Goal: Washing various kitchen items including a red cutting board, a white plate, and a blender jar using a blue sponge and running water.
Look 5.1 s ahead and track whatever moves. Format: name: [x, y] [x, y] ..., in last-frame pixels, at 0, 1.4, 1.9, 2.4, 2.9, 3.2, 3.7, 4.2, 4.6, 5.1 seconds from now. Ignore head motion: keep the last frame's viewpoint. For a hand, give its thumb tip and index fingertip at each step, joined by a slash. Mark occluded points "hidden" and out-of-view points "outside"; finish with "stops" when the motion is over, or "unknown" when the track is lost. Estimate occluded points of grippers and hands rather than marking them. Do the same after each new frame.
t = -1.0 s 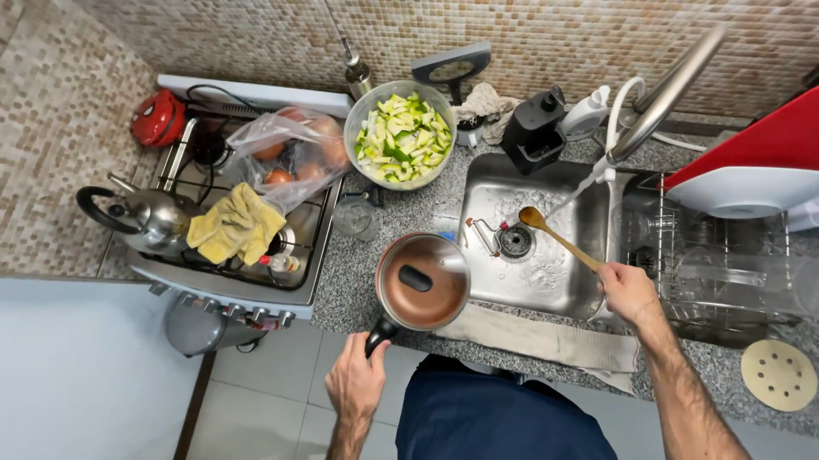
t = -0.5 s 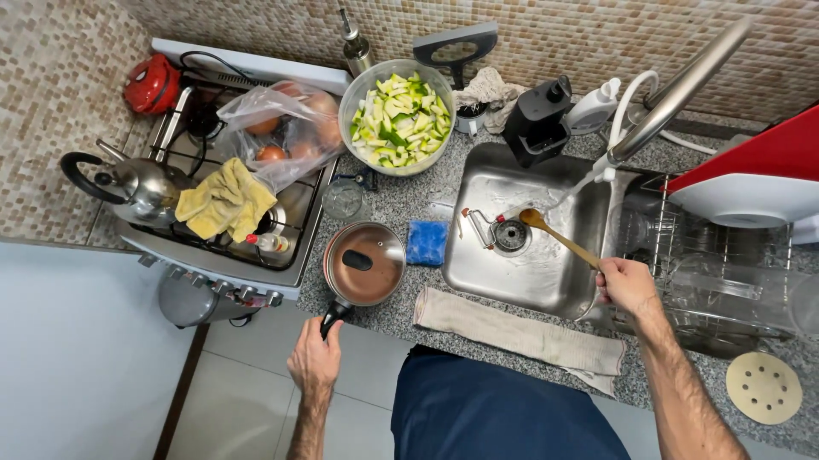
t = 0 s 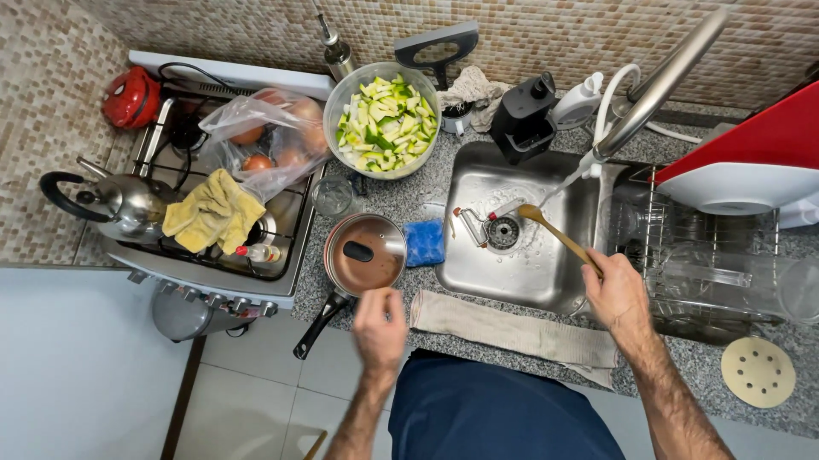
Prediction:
wooden spoon: [561, 236] [521, 254] [532, 256] [536, 275] [529, 268] [530, 278] [524, 290] [496, 280] [489, 286] [450, 292]
blue sponge: [424, 243] [538, 228] [553, 240] [576, 238] [554, 238] [555, 242] [569, 235] [541, 254] [551, 229] [431, 220]
left hand: [396, 293]/[397, 297] [494, 286]/[496, 300] [513, 285]/[512, 296] [520, 300]/[521, 315] [517, 295]/[513, 310] [516, 304]/[513, 319] [512, 318]/[507, 328] [489, 300]/[479, 274] [462, 313]/[475, 284] [441, 323]/[441, 301]
right hand: [587, 270]/[589, 256] [557, 210]/[549, 215] [591, 221]/[561, 207] [571, 214]/[576, 214] [546, 212]/[555, 215] [547, 224]/[560, 226] [562, 209]/[567, 218] [592, 220]/[547, 213] [535, 220]/[546, 231] [411, 223]/[437, 215]

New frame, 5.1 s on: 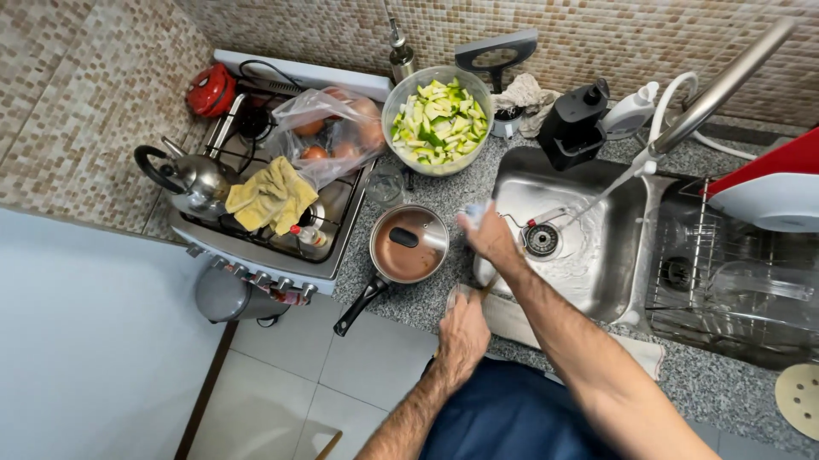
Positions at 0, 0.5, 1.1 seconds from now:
wooden spoon: [489, 285] [526, 237] hidden
left hand: [478, 314]/[479, 293] [514, 261]/[519, 246] [571, 201]/[569, 206]
right hand: [456, 215]/[481, 211] [577, 191]/[571, 193] [582, 161]/[574, 174]

